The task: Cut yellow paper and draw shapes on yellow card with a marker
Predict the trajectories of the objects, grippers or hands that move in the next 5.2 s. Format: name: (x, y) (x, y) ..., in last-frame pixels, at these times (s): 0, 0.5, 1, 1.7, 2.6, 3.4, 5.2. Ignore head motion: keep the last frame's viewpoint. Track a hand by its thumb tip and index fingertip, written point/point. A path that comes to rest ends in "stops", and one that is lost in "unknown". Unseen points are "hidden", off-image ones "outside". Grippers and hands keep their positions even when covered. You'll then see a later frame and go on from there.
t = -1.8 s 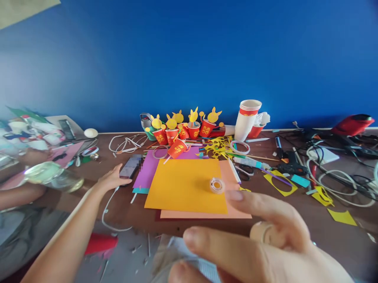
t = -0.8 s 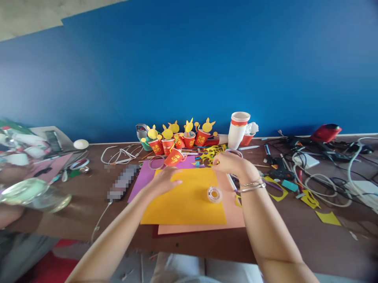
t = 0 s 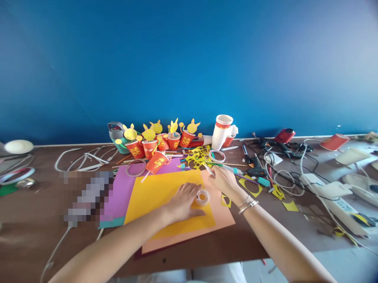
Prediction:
white marker with purple end: (210, 171) (210, 169) (225, 175) (215, 183) (214, 191) (213, 199) (206, 182)
left hand: (204, 214)/(204, 188) (200, 201)/(201, 184) (202, 206)/(200, 184) (202, 201)/(201, 189) (202, 200)/(203, 188) (201, 201)/(202, 189) (202, 203)/(201, 190)
right hand: (213, 175)/(213, 174) (210, 169)/(205, 168) (215, 172)/(209, 176) (208, 183)/(210, 186) (212, 192)/(210, 192) (210, 198)/(208, 198) (205, 185)/(207, 189)

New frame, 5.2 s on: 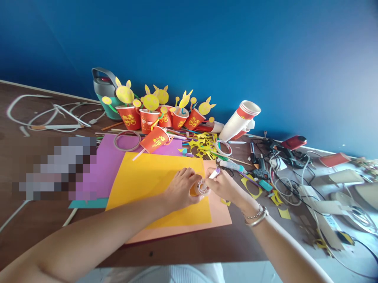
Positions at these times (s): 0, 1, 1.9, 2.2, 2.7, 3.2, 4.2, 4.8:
clear tape roll: (202, 188) (203, 187) (210, 165) (211, 164) (211, 163) (213, 159) stops
white marker with purple end: (212, 176) (228, 174) (218, 160) (218, 158) (218, 159) (226, 172) (217, 177) (215, 180)
large yellow card: (160, 191) (160, 191) (160, 191) (159, 189) (158, 185) (156, 184) (156, 180) (156, 180)
left hand: (200, 196)/(201, 182) (200, 195)/(202, 181) (197, 195)/(200, 183) (195, 211)/(193, 206) (197, 223)/(196, 195) (199, 221)/(194, 193) (194, 204)/(199, 196) (195, 207)/(197, 200)
right hand: (208, 178)/(211, 184) (221, 173)/(213, 173) (211, 171)/(211, 159) (210, 168)/(210, 158) (207, 167)/(211, 157) (219, 168)/(213, 171) (215, 170)/(208, 179) (207, 177)/(212, 181)

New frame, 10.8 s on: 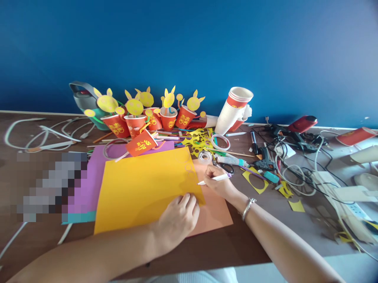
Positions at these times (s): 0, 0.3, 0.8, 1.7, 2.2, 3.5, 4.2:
right hand: (205, 178)/(213, 180) (206, 179)/(213, 181) (204, 180)/(211, 181) (203, 180)/(209, 182) (204, 182)/(210, 184) (202, 187)/(209, 188) (201, 183)/(209, 184)

